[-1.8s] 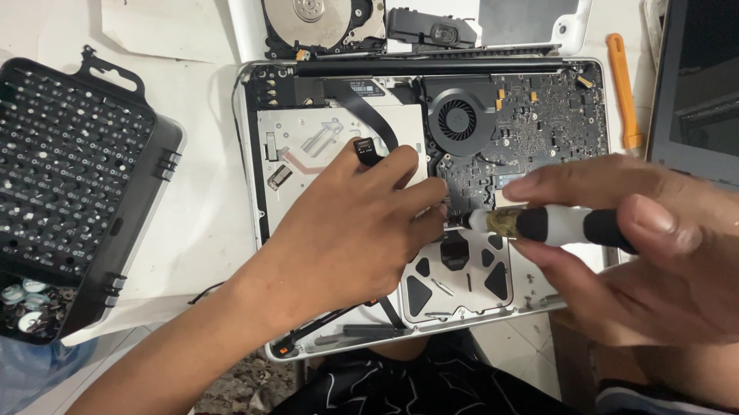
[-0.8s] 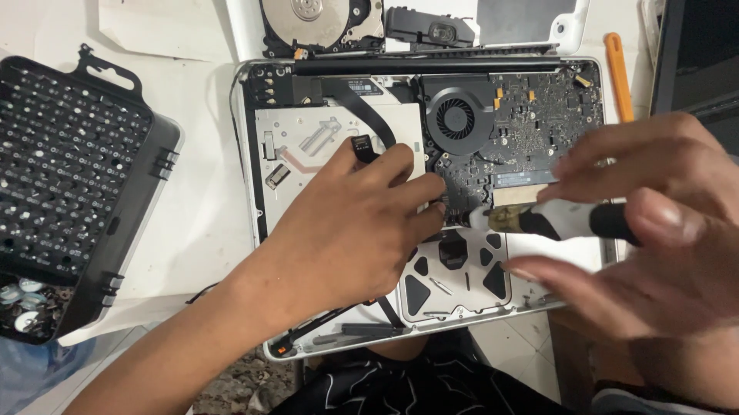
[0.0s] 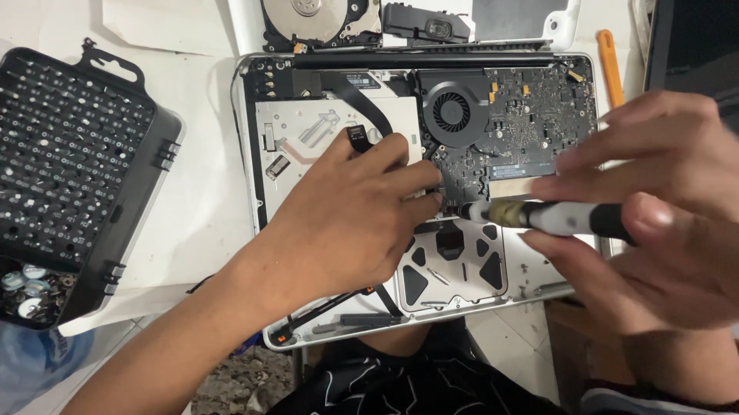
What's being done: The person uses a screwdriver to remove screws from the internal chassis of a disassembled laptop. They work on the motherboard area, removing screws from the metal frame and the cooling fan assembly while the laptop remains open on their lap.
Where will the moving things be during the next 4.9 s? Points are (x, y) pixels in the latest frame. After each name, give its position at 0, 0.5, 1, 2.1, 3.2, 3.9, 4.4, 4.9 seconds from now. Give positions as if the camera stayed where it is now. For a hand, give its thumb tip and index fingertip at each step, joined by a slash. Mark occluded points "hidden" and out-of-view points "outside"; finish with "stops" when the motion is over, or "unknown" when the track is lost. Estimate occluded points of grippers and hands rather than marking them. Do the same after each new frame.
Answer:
black and white precision screwdriver: (538, 216) (545, 177) (537, 185) (525, 206) (512, 200) (680, 247) (649, 265) (604, 260)
black ribbon cable: (369, 111) (369, 109) (367, 103) (356, 104) (357, 101) (347, 91) stops
left hand: (400, 233)/(415, 219) (401, 223)/(441, 178) (395, 234)/(434, 180) (396, 230)/(423, 187) (394, 223)/(420, 184) (411, 241)/(418, 201) (420, 273)/(389, 181) (432, 284)/(390, 183)
right hand: (520, 240)/(641, 197) (538, 193)/(644, 128) (553, 206)/(634, 154) (528, 221)/(614, 195) (504, 206)/(582, 173) outside (676, 272)/(723, 270) (626, 266)/(700, 270)

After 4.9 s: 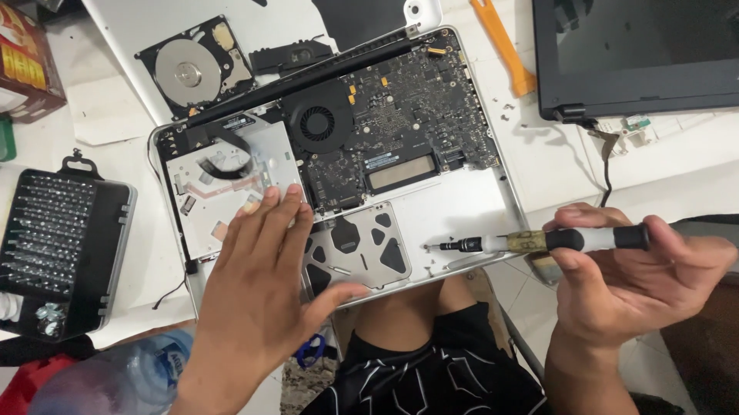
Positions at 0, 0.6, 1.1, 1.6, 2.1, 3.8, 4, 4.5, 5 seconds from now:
black and white precision screwdriver: (540, 241) (506, 240) (567, 234) (579, 236) (609, 265) (609, 271) (617, 259) (569, 123) (559, 111)
tiny screw: hidden hidden (433, 264) (454, 268) (444, 267) (451, 245) (466, 240) (440, 153) hidden
left hand: (364, 293)/(304, 208) (405, 273)/(381, 223) (431, 264)/(415, 252) (451, 277)/(428, 271) (423, 256)/(417, 263) (427, 238)/(416, 244) (431, 231)/(409, 235) (427, 221)/(409, 157) (400, 216)/(416, 152)
right hand: (564, 243)/(654, 234) (525, 243)/(617, 239) (626, 223)/(676, 224) (638, 226)/(682, 227) (678, 272)/(735, 249) (634, 266)/(644, 223) (652, 282)/(687, 241) (561, 123)/(613, 130) (548, 109)/(591, 119)

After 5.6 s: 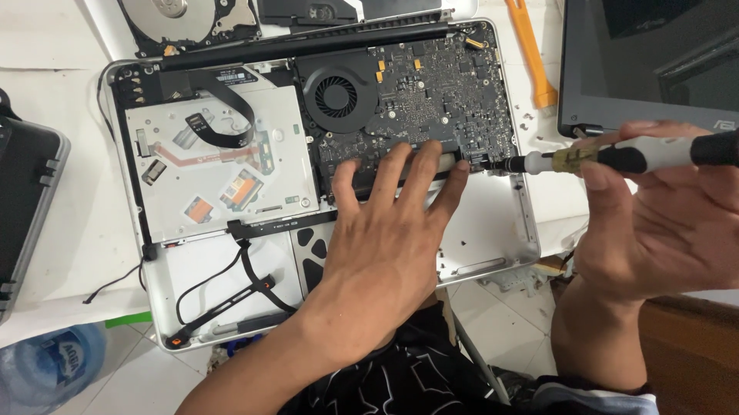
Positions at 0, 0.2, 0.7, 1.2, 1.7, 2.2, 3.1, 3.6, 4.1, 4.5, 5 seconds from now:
black and white precision screwdriver: (610, 157) (609, 157) (601, 155) (586, 151) (564, 147) (559, 139) (576, 136) (582, 128) (567, 137) (578, 134) (567, 116)
left hand: (407, 240)/(459, 165) (407, 241)/(460, 164) (402, 248)/(460, 165) (407, 247)/(458, 166) (406, 243)/(457, 168) (407, 234)/(460, 163) (410, 243)/(454, 164) (407, 242)/(452, 164) (411, 225)/(449, 163) (413, 230)/(448, 164) (404, 228)/(443, 161)
right hand: (590, 152)/(628, 157) (593, 155)/(632, 165) (584, 152)/(621, 154) (582, 158)/(715, 116) (553, 152)/(649, 118) (534, 148)/(640, 109) (565, 133)/(672, 88) (561, 138)/(687, 82) (554, 141)/(657, 106) (605, 127)/(683, 96) (544, 97)/(661, 63)

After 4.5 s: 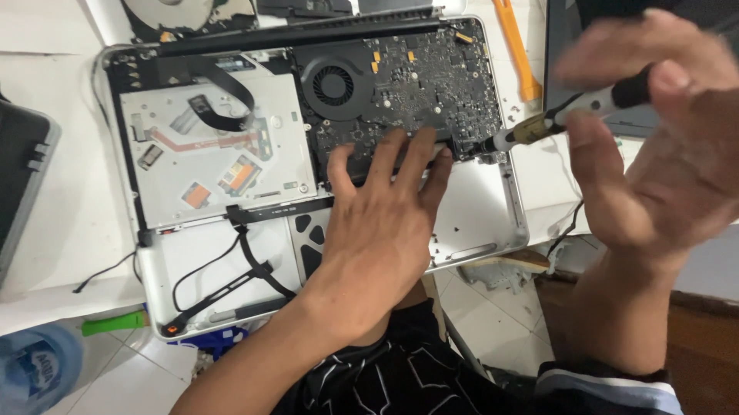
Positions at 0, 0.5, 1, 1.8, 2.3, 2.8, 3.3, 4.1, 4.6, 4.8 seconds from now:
black and white precision screwdriver: (563, 116) (552, 103) (571, 103) (576, 112) (568, 111) (648, 151) (614, 248) (585, 307) (590, 327) (592, 327)
left hand: (405, 220)/(439, 155) (396, 219)/(434, 152) (391, 223)/(437, 152) (403, 218)/(446, 147) (405, 225)/(444, 152) (387, 225)/(449, 166) (409, 256)/(444, 216) (424, 223)/(432, 221) (434, 221)/(432, 226) (440, 223)/(433, 228)
right hand: (588, 112)/(658, 75) (530, 87)/(637, 48) (560, 93)/(623, 43) (557, 126)/(632, 77) (531, 108)/(653, 54) (665, 132)/(707, 136) (667, 240)/(685, 240) (655, 315)/(639, 285) (665, 343)/(641, 310) (641, 333)/(617, 320)

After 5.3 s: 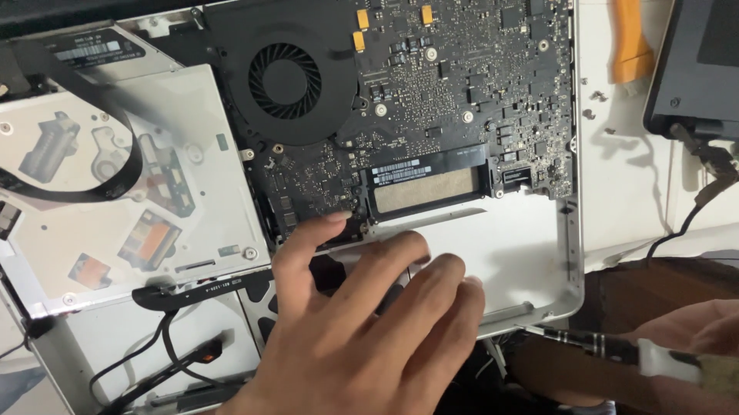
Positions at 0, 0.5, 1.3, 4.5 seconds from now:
black and white precision screwdriver: (670, 362) (655, 340) (629, 330) hidden
left hand: (466, 292)/(460, 310) (455, 281)/(460, 307) (458, 290)/(472, 285) (448, 306)/(449, 312)
right hand: (684, 354)/(707, 380) (650, 326)/(672, 346) (519, 241)/(527, 245) unknown

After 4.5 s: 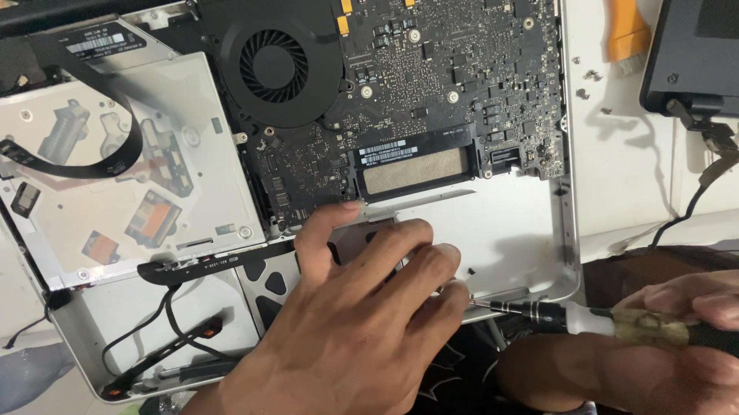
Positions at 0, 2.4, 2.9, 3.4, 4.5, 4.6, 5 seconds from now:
black and white precision screwdriver: hidden hidden hidden hidden (655, 327) (624, 331) (594, 330)
left hand: (432, 299)/(435, 305) (431, 268)/(426, 298) (435, 268)/(434, 294) (457, 279)/(437, 311) (431, 305)/(412, 290) (424, 303)/(404, 289) (424, 311)/(397, 284)

